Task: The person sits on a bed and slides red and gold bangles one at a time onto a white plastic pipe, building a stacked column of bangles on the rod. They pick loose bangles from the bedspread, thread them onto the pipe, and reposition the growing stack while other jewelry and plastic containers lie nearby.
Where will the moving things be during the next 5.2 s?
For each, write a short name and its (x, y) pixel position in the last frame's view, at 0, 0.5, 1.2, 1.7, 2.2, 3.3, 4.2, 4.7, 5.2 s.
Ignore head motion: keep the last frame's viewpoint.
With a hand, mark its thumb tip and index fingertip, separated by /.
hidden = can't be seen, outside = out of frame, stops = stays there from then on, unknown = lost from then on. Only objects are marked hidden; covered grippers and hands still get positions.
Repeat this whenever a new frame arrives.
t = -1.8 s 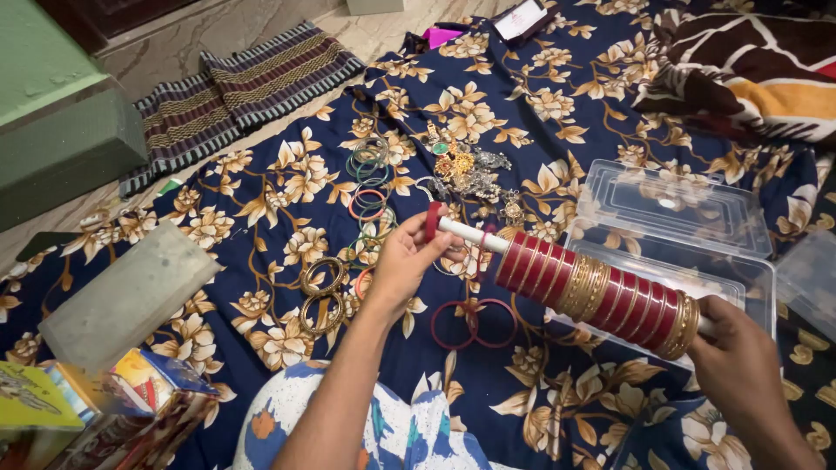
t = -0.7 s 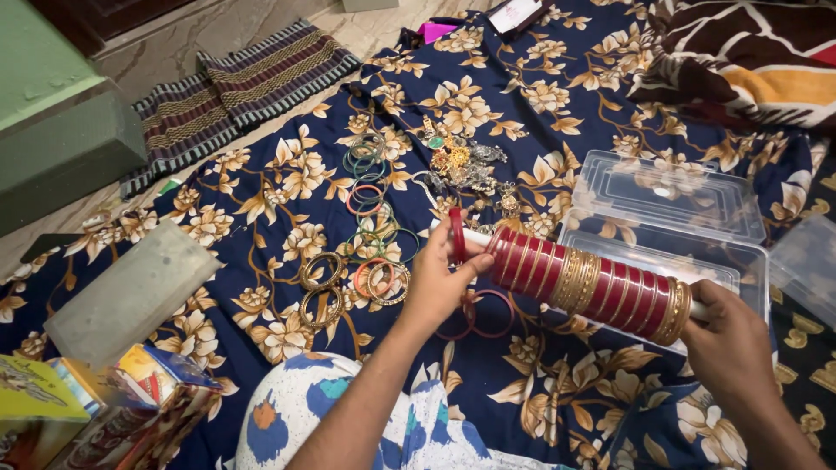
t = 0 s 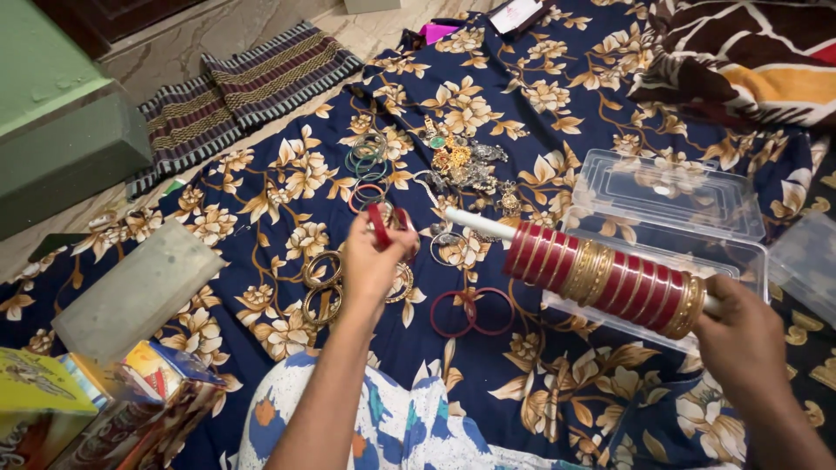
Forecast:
white pipe stacked with red and gold bangles: (584, 266) (597, 254) (591, 262) (566, 291) (576, 280) (596, 247) (578, 265) stops
small bunch of red bangles: (381, 225) (450, 263) (390, 213) (390, 201) (372, 197) (408, 255) (405, 223) (434, 238) (442, 249)
thin red bangle: (452, 313) (452, 313) (452, 313) (452, 313) (452, 313) (454, 274) hidden hidden hidden
short stack of red bangles with gold spacers: (647, 291) (656, 284) (651, 287) (628, 306) (639, 299) (658, 282) (639, 292) stops
left hand: (412, 235)/(388, 208) (473, 282)/(460, 256) (415, 238)/(395, 195) (423, 229)/(401, 185) (397, 206)/(384, 187) (443, 265)/(414, 244) (460, 231)/(420, 204) (484, 249)/(446, 220) (489, 251)/(454, 228)
right hand: (678, 305)/(692, 300) (689, 302)/(703, 299) (686, 304)/(699, 302) (663, 315)/(669, 299) (669, 316)/(674, 296) (687, 305)/(689, 292) (671, 314)/(672, 301) (671, 311)/(669, 296) (667, 310)/(665, 296)

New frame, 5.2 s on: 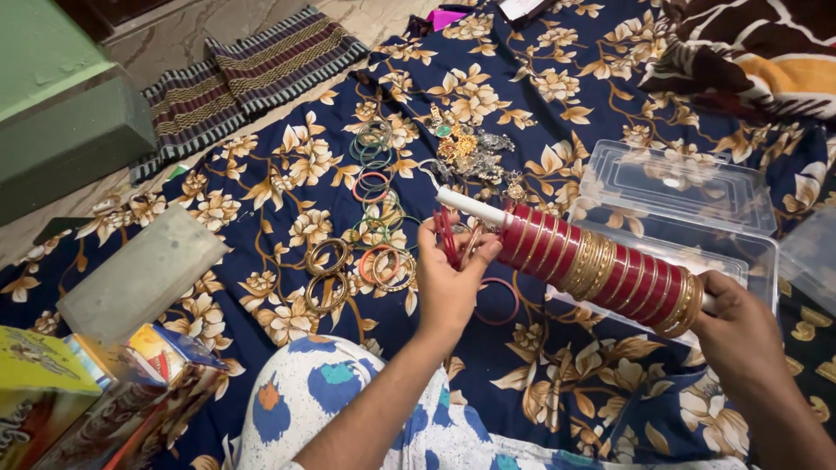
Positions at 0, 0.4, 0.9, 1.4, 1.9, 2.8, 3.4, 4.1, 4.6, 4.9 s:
white pipe stacked with red and gold bangles: (580, 257) (582, 257) (583, 254) (589, 253) (587, 255) (570, 272) (574, 288) (569, 331) (599, 323) (584, 322)
small bunch of red bangles: (447, 238) (380, 226) (452, 247) (408, 221) (407, 234) (446, 225) hidden hidden hidden hidden
small bunch of gold bangles: (683, 304) (685, 304) (688, 303) (696, 300) (693, 300) (666, 307) (679, 325) (677, 365) (727, 381) (714, 387)
short stack of red bangles with gold spacers: (644, 285) (646, 285) (649, 283) (656, 281) (651, 282) (626, 292) (634, 309) (628, 351) (670, 355) (658, 359)
left hand: (494, 241)/(459, 217) (404, 213)/(384, 210) (471, 236)/(462, 238) (410, 217)/(411, 212) (417, 225)/(419, 229) (457, 229)/(451, 223) (442, 273)/(450, 243) (452, 299)/(456, 295) (462, 271)/(467, 251) (463, 272)/(426, 229)
right hand: (672, 304)/(672, 290) (675, 304)/(679, 296) (683, 305)/(685, 294) (686, 299)/(686, 282) (684, 298)/(685, 280) (655, 307)/(651, 286) (671, 327)/(665, 301) (688, 366)/(689, 341) (738, 365)/(734, 351) (720, 365)/(718, 352)

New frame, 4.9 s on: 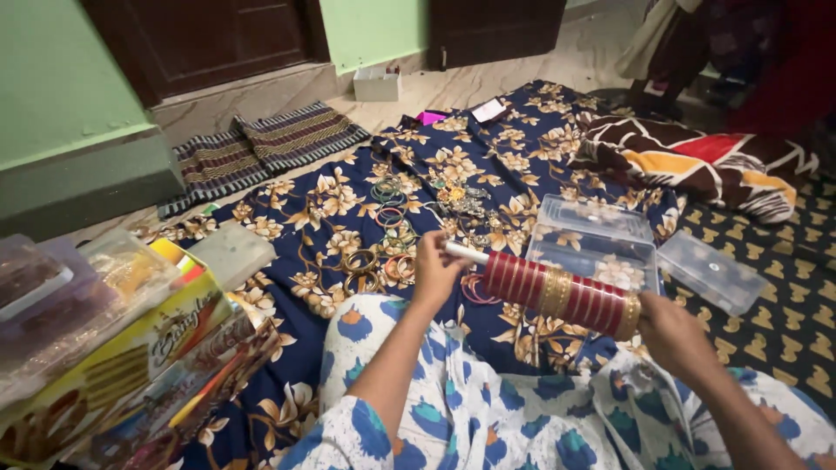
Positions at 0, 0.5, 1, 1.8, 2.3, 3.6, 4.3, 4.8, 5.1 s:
white pipe stacked with red and gold bangles: (550, 289) (534, 287) (539, 285) (539, 296) (523, 280) (505, 271) (517, 287) (504, 280) (493, 266)
small bunch of gold bangles: (630, 316) (602, 310) (610, 299) (612, 292) (589, 270) (568, 259) (585, 282) (628, 267) (601, 308)
short stack of red bangles with gold spacers: (597, 305) (575, 301) (581, 294) (581, 296) (563, 275) (544, 263) (559, 283) (546, 275) (530, 255)
left hand: (473, 253)/(448, 226) (459, 247)/(449, 234) (456, 257)/(449, 252) (466, 267)/(454, 296) (449, 258)/(439, 287) (431, 254)/(424, 285) (445, 259)/(435, 287) (433, 256)/(424, 283) (422, 252)/(416, 282)
right hand: (634, 316)/(633, 311) (604, 315)/(611, 309) (613, 305)/(613, 292) (618, 299)/(619, 283) (613, 286)/(616, 285) (578, 336)/(577, 337) (589, 298)/(585, 296) (632, 277)/(626, 278) (603, 322)/(606, 322)

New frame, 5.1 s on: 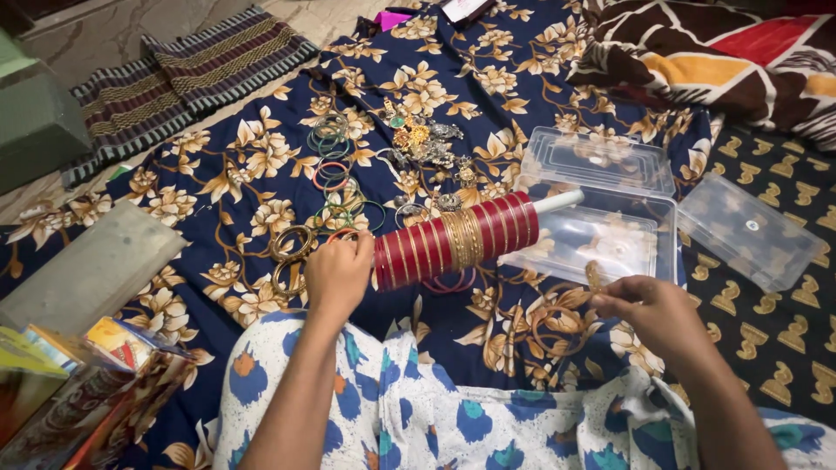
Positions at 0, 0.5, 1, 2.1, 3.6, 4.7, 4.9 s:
white pipe stacked with red and gold bangles: (460, 240) (490, 266) (497, 268) (471, 248) (497, 278) stops
small bunch of gold bangles: (597, 283) (626, 243) (587, 257) (549, 225) (581, 272) (581, 281) (584, 282)
short stack of red bangles with gold spacers: (508, 223) (543, 258) (550, 259) (520, 234) (547, 277) stops
left hand: (365, 231)/(364, 266) (395, 242)/(390, 277) (404, 244)/(400, 276) (374, 231)/(370, 269) (405, 245)/(398, 277) (405, 241)/(394, 275) (416, 249)/(395, 283)
right hand: (598, 304)/(603, 300) (627, 264)/(623, 260) (600, 273)/(594, 267) (551, 352)/(561, 346) (591, 279)/(590, 254) (590, 290)/(586, 268) (595, 288)/(593, 268)

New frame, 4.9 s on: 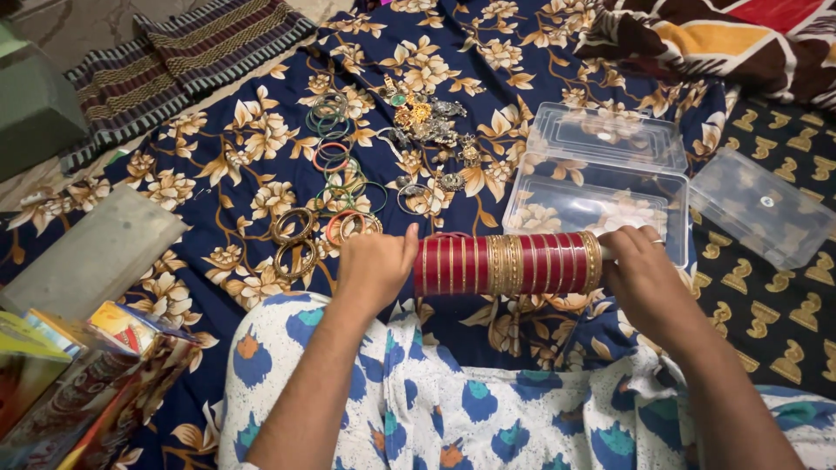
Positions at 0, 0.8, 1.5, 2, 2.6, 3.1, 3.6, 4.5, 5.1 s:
white pipe stacked with red and gold bangles: (504, 264) (490, 251) (495, 252) (502, 264) (502, 268) (481, 261) (450, 253) (485, 249) (470, 243)
small bunch of gold bangles: (592, 261) (571, 244) (587, 246) (594, 266) (593, 268) (614, 260) (633, 256) (687, 246) hidden
short stack of red bangles with gold spacers: (555, 262) (540, 247) (555, 250) (567, 264) (562, 265) (581, 255) (600, 251) (697, 246) (653, 305)
bunch of gold bangles with a red bangle: hidden hidden hidden (508, 264) (508, 268) (503, 262) (485, 254) (555, 246) (531, 230)
left hand: (419, 230)/(398, 265) (397, 217)/(388, 256) (397, 215)/(392, 256) (413, 220)/(399, 261) (416, 224)/(401, 266) (404, 220)/(388, 262) (384, 209)/(366, 254) (371, 212)/(353, 257) (365, 229)/(361, 275)
right hand: (602, 268)/(601, 247) (615, 257)/(645, 229) (561, 288)/(626, 188) (541, 299)/(606, 200) (537, 299)/(600, 207) (553, 289)/(613, 200) (574, 272)/(623, 199) (624, 252)/(654, 184) (611, 318)/(622, 258)

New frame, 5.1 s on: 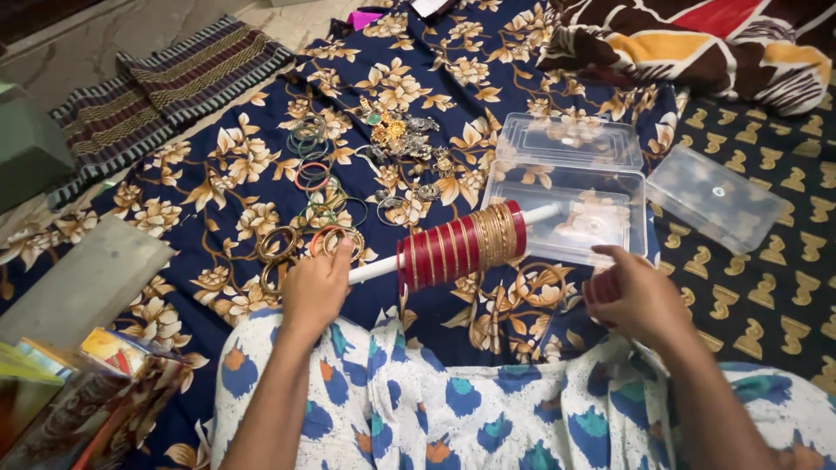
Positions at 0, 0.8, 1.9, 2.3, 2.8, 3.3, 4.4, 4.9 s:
white pipe stacked with red and gold bangles: (448, 249) (459, 262) (472, 267) (471, 267) (416, 253) (403, 247) (466, 272) (467, 275)
short stack of red bangles with gold spacers: (605, 290) (612, 306) stops
bunch of gold bangles with a red bangle: (504, 232) (523, 252) (526, 259) (527, 261) (576, 236) (531, 268) (514, 269) (509, 272)
left hand: (346, 242)/(345, 287) (359, 246)/(358, 291) (370, 248)/(364, 295) (369, 248)/(362, 295) (323, 243)/(320, 282) (318, 242)/(320, 283) (380, 256)/(364, 294) (380, 256)/(361, 297)
right hand: (585, 311)/(592, 253) (614, 264)/(655, 260) (525, 286)/(519, 268) (523, 285)/(517, 268) (568, 254)/(567, 246) (526, 289)/(529, 281) (513, 291)/(509, 275) (509, 295)/(503, 275)

